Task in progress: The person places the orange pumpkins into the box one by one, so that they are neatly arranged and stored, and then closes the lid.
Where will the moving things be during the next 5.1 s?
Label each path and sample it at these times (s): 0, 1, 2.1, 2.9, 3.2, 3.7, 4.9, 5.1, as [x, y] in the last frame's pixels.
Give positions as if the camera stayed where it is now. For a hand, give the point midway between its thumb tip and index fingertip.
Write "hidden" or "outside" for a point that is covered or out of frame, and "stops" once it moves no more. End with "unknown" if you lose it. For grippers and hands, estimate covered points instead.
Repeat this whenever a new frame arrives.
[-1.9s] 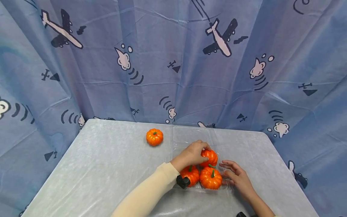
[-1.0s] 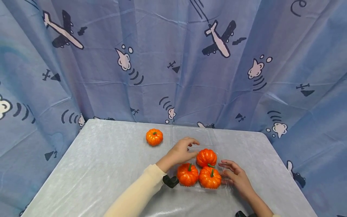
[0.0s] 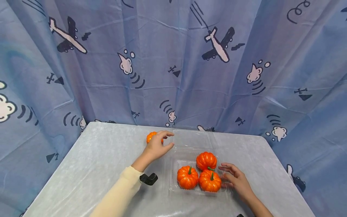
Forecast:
small orange pumpkin: [152, 137] [155, 140] [155, 140] [156, 141] [157, 141] [159, 141] [177, 144] [180, 147]
left hand: [180, 139] [161, 135] [159, 136] [160, 138] [160, 139] [163, 139] [180, 144] [184, 147]

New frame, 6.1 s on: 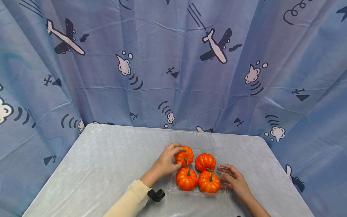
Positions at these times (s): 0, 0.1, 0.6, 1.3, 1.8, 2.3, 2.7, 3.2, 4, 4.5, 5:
left hand: [189, 156] [189, 157] [189, 156] [190, 154] [189, 156] [190, 157] [190, 157] [189, 158] [186, 159] [188, 157] [187, 149]

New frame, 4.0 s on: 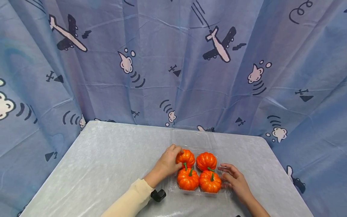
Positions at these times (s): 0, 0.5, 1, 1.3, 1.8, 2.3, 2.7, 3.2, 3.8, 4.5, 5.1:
clear plastic hinged box lid: [193, 139] [193, 139] [193, 139] [193, 139] [193, 139] [193, 139] [194, 137] [194, 134] [196, 126] [199, 132] [202, 148]
left hand: [187, 158] [189, 156] [189, 148] [184, 141] [180, 136] [179, 138] [178, 139] [179, 137] [178, 133] [177, 137] [175, 148]
right hand: [227, 167] [227, 167] [227, 167] [227, 167] [227, 168] [227, 168] [227, 168] [227, 168] [227, 169] [230, 170] [236, 174]

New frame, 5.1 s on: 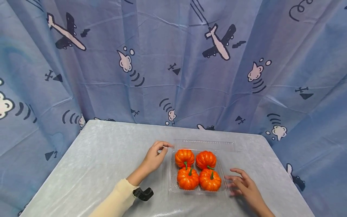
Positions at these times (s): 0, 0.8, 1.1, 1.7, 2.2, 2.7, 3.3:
clear plastic hinged box lid: [202, 146] [199, 167] stops
left hand: [175, 147] [176, 167] [177, 173] [179, 182] [178, 184] [178, 184] [178, 181]
right hand: [236, 172] [243, 174] [242, 176] [239, 176] [236, 176] [233, 181] [232, 182]

